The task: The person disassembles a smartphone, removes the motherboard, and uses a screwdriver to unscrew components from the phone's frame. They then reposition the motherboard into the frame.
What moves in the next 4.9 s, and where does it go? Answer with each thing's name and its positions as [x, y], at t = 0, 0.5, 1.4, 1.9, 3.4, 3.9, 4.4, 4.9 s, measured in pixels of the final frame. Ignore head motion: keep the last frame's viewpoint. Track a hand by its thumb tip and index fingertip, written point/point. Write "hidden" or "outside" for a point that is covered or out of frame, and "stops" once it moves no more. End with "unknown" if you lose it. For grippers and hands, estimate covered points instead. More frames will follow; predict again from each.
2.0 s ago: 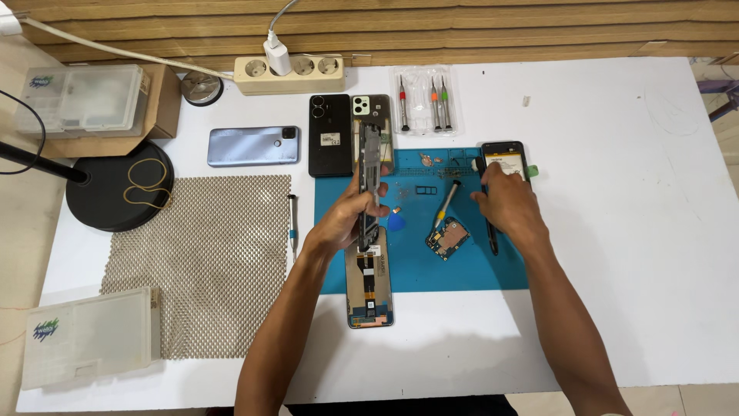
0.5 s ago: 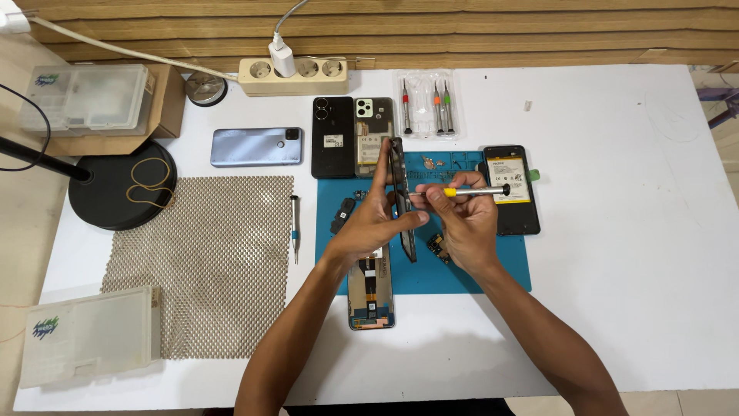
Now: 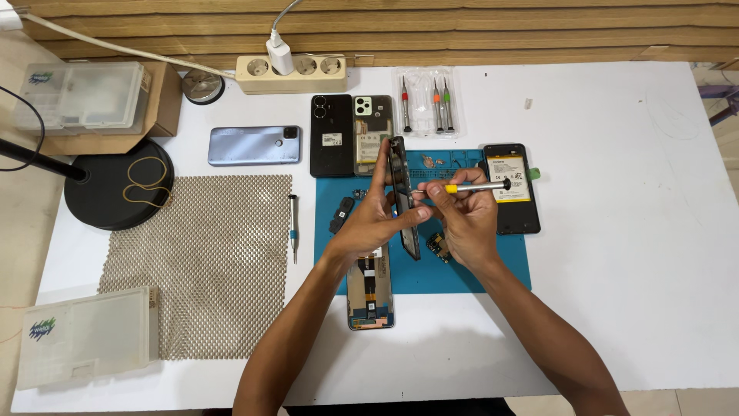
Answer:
smartphone mid-frame chassis: [403, 198] [404, 196] [411, 203] [411, 203] [416, 206] [415, 206] [381, 186] [379, 182]
yellow and silver precision screwdriver: [464, 187] [464, 187] [470, 183] [471, 184] [476, 181] [476, 180] [473, 175] [470, 186]
left hand: [426, 213]/[382, 142] [427, 212]/[383, 143] [430, 218]/[396, 145] [434, 219]/[396, 147] [436, 223]/[402, 149] [430, 221]/[404, 157] [382, 181]/[391, 169] [379, 178]/[384, 163]
right hand: [437, 189]/[449, 181] [434, 190]/[451, 180] [440, 182]/[456, 175] [438, 185]/[457, 176] [446, 179]/[461, 173] [445, 178]/[459, 171] [454, 190]/[465, 187] [461, 202]/[477, 183]

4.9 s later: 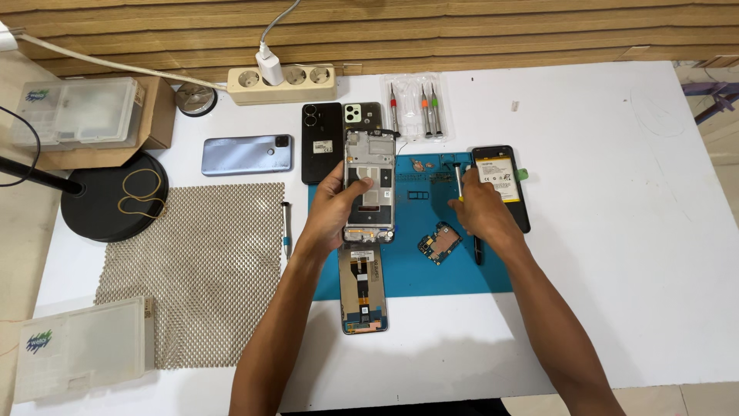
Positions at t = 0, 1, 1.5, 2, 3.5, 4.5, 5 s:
smartphone mid-frame chassis: [369, 186] [374, 187] [377, 191] [392, 196] [396, 199] [398, 208] [393, 211]
phone motherboard with copper shield: [439, 243] [433, 245] [432, 228] [408, 156] [401, 160] [397, 167] [391, 172]
left hand: [369, 182]/[374, 167] [379, 185]/[379, 165] [378, 187]/[381, 165] [392, 189]/[395, 168] [395, 193]/[386, 155] [394, 193]/[389, 160] [388, 180]/[391, 176]
right hand: [452, 204]/[468, 185] [440, 260]/[452, 232] [440, 231]/[441, 223] [422, 151]/[422, 155] [414, 157]/[428, 152] [407, 160]/[410, 159] [401, 175]/[408, 175]

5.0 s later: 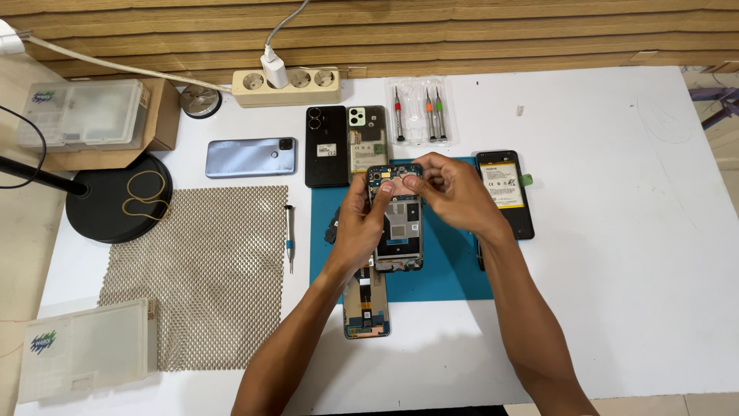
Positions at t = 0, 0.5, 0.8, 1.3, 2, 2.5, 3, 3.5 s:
smartphone mid-frame chassis: [396, 218] [392, 218] [381, 212] stops
phone motherboard with copper shield: [395, 181] [388, 181] [375, 176] [376, 178] stops
left hand: [391, 188]/[394, 183] [390, 186]/[389, 180] [380, 179]/[376, 175] stops
right hand: [404, 183]/[412, 183] [414, 175]/[408, 164] [417, 190]/[402, 168] [407, 199]/[404, 175] [409, 189]/[408, 176] [407, 183]/[412, 162] [409, 180]/[409, 175] [410, 179]/[408, 175]

